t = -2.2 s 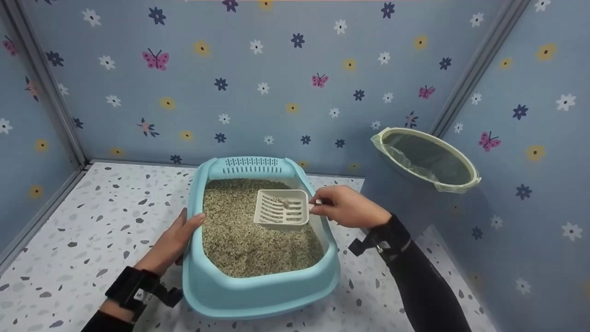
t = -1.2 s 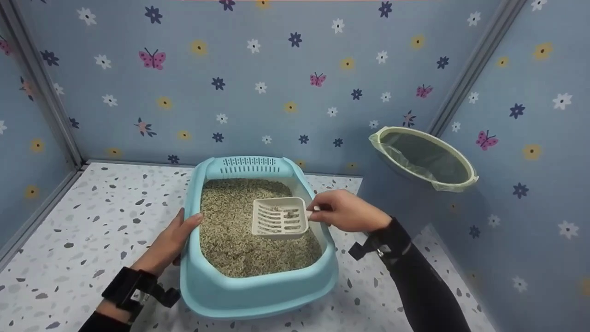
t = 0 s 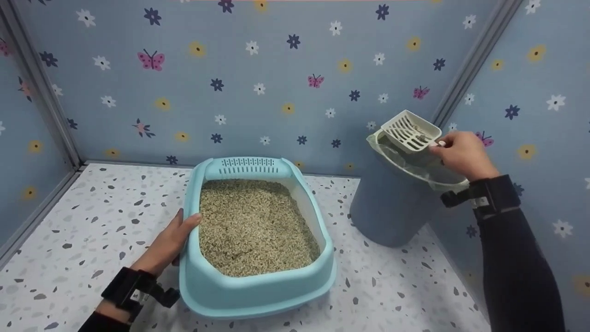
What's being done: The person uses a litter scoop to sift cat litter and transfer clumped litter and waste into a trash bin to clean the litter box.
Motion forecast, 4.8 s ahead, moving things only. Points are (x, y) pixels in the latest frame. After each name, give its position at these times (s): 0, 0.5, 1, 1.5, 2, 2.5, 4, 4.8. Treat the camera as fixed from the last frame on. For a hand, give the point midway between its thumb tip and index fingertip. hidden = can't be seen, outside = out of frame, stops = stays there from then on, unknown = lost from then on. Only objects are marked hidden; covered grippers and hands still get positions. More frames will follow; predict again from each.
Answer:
beige slotted litter scoop: (417, 134) (410, 146) (410, 150) (388, 119) (301, 159) (275, 186) (271, 223) (271, 223)
left hand: (188, 202) (190, 204) (190, 203) (191, 203) (188, 203) (187, 203) (191, 204) (190, 218)
right hand: (423, 148) (429, 157) (431, 155) (405, 137) (317, 168) (291, 197) (267, 203) (300, 194)

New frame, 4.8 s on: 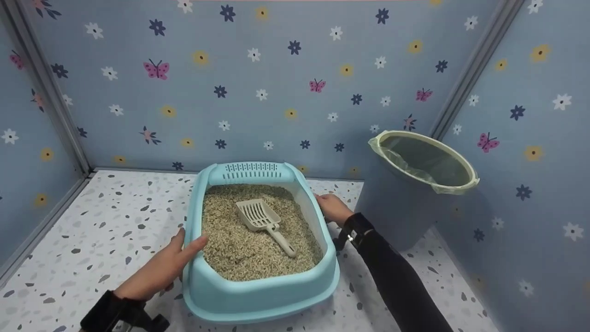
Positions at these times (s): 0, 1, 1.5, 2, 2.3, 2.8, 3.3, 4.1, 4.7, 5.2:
light blue litter box: (260, 242) (250, 243) (250, 243) (242, 242) (240, 243) (241, 241) (244, 238) (247, 234) stops
left hand: (193, 223) (188, 226) (178, 241) (161, 224) (155, 223) (157, 236) (160, 223) (157, 216) (158, 237) (138, 208)
right hand: (303, 198) (314, 214) (314, 203) (323, 223) (329, 223) (337, 218) (343, 225) (341, 235) (331, 211) (331, 236)

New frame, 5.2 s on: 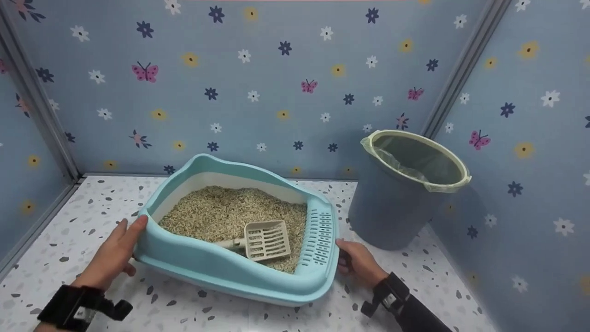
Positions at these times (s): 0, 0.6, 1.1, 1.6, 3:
light blue litter box: (240, 232) (241, 232) (241, 233) (243, 233) (253, 233)
left hand: (127, 214) (156, 242) (156, 208) (184, 236) (184, 212)
right hand: (325, 237) (323, 205) (330, 230) (316, 212) (310, 222)

